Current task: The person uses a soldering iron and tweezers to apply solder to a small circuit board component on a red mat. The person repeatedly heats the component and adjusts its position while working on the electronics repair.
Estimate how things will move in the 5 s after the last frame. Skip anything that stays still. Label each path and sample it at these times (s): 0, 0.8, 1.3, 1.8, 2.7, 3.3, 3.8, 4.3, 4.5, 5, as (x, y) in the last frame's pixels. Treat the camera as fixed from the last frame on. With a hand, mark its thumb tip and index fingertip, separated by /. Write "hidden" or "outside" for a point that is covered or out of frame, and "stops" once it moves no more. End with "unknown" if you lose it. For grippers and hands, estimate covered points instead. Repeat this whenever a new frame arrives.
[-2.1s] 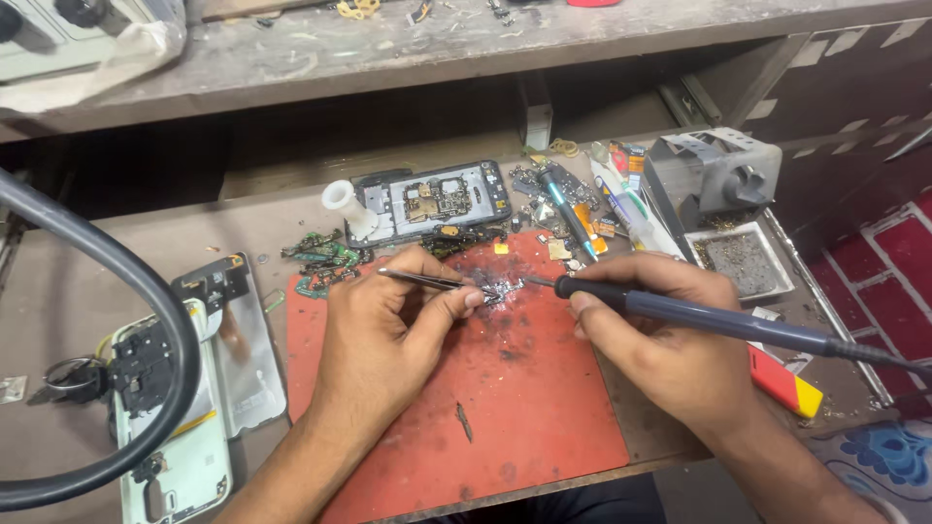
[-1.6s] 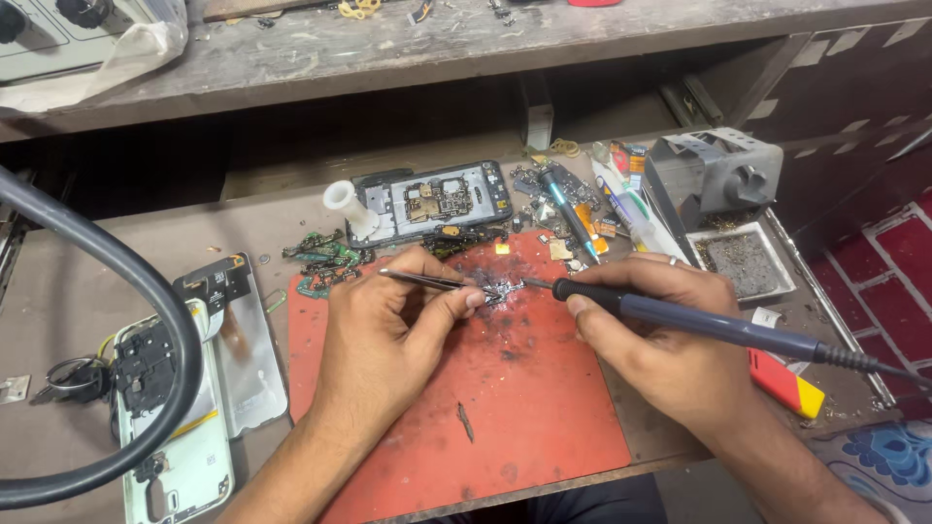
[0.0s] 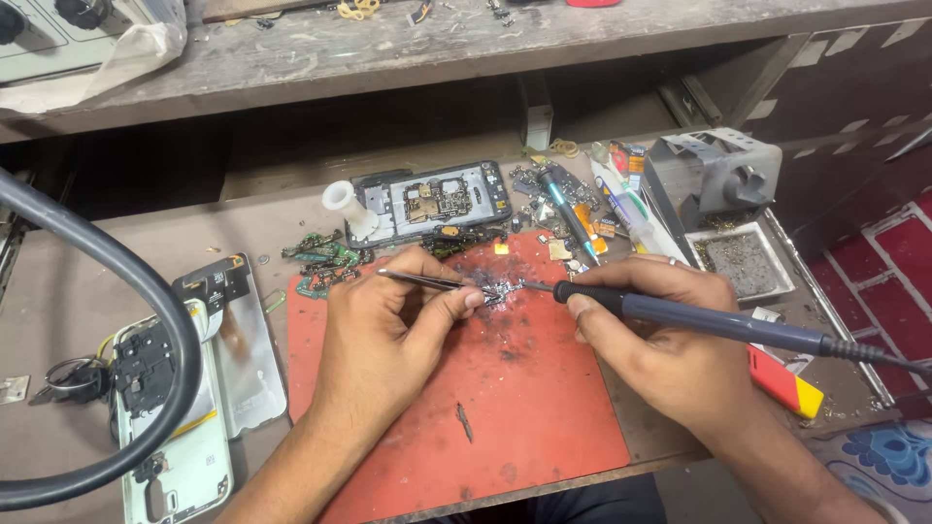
blue-grey soldering iron: (689, 317) (689, 313) (685, 320) (674, 328) stops

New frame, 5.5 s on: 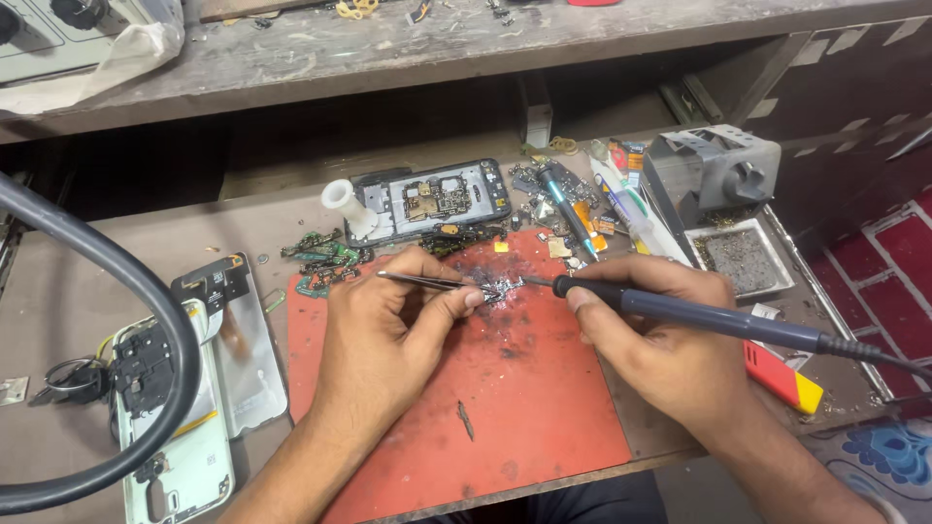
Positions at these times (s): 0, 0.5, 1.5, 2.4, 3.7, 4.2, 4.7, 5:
blue-grey soldering iron: (686, 314) (683, 318) (673, 322) (664, 322) stops
left hand: (468, 290)/(459, 299) (467, 290)/(457, 299) (446, 277)/(439, 283) (455, 285)/(445, 293) stops
right hand: (580, 297)/(579, 282) (577, 299)/(575, 285) (567, 312)/(562, 296) (562, 317)/(558, 300) (559, 318)/(556, 299) stops

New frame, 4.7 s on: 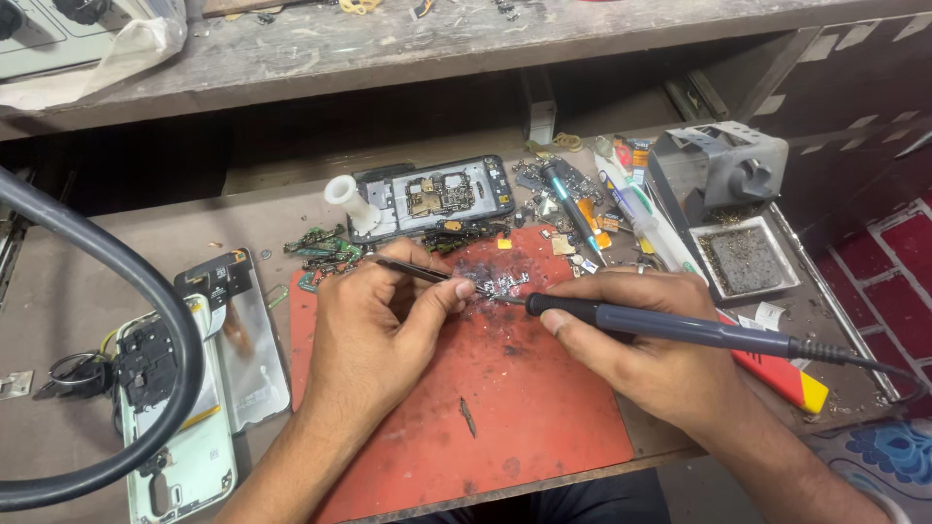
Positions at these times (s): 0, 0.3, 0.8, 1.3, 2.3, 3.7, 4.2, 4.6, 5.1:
blue-grey soldering iron: (661, 323) (661, 323) (666, 321) (669, 318) (663, 320) (671, 319) (685, 308) stops
metal tweezers: (428, 274) (428, 274) (427, 274) (428, 274) (427, 273) (428, 272) (450, 256) stops
left hand: (457, 281)/(448, 291) (457, 283)/(445, 294) (457, 282)/(443, 295) (459, 281)/(446, 291) (457, 282)/(448, 291) (456, 281)/(446, 289) (487, 273)/(473, 272) (483, 259)/(471, 261) (477, 260)/(468, 261)
right hand: (556, 320)/(553, 298) (556, 318)/(556, 295) (559, 315)/(559, 299) (564, 311)/(563, 293) (559, 315)/(557, 300) (564, 319)/(561, 300) (580, 284)/(581, 262) stops

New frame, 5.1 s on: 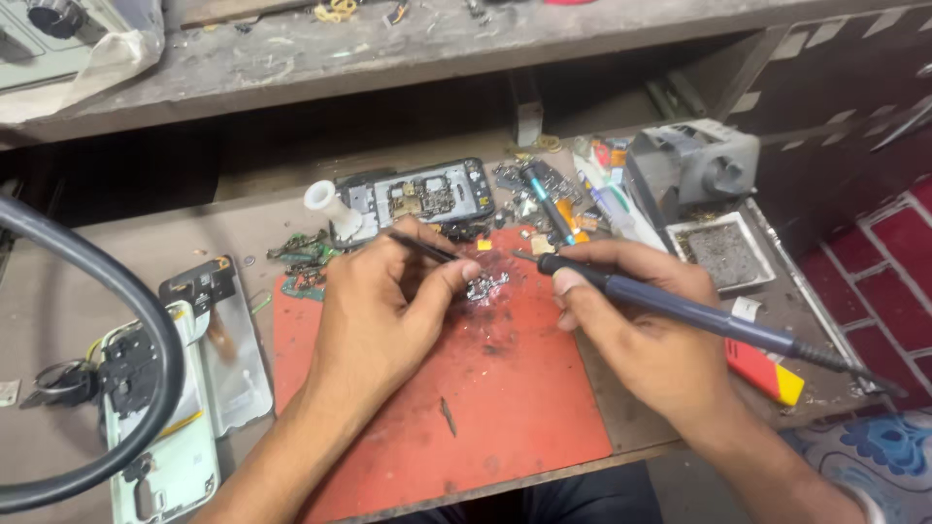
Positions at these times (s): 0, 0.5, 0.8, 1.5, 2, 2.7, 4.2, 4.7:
blue-grey soldering iron: (667, 304) (667, 307) (665, 307) (671, 305) (682, 303) (679, 304) (662, 307) (643, 285)
metal tweezers: (433, 252) (428, 248) (430, 247) (434, 262) (416, 233) (383, 242) (396, 254) (396, 255)
small circuit board: (482, 287) (482, 287) (482, 287) (481, 260) (505, 274) (471, 280) stops
left hand: (462, 262)/(453, 263) (455, 259)/(447, 262) (456, 259)/(445, 259) (458, 257)/(447, 251) (441, 232)/(437, 230) (414, 243)/(406, 238) (417, 263)/(410, 246) (415, 264)/(410, 253)
right hand: (565, 280)/(561, 261) (565, 286)/(562, 263) (562, 285)/(561, 264) (568, 278)/(564, 257) (579, 268)/(579, 240) (577, 270)/(576, 243) (558, 301)/(552, 269) (534, 282)/(530, 258)

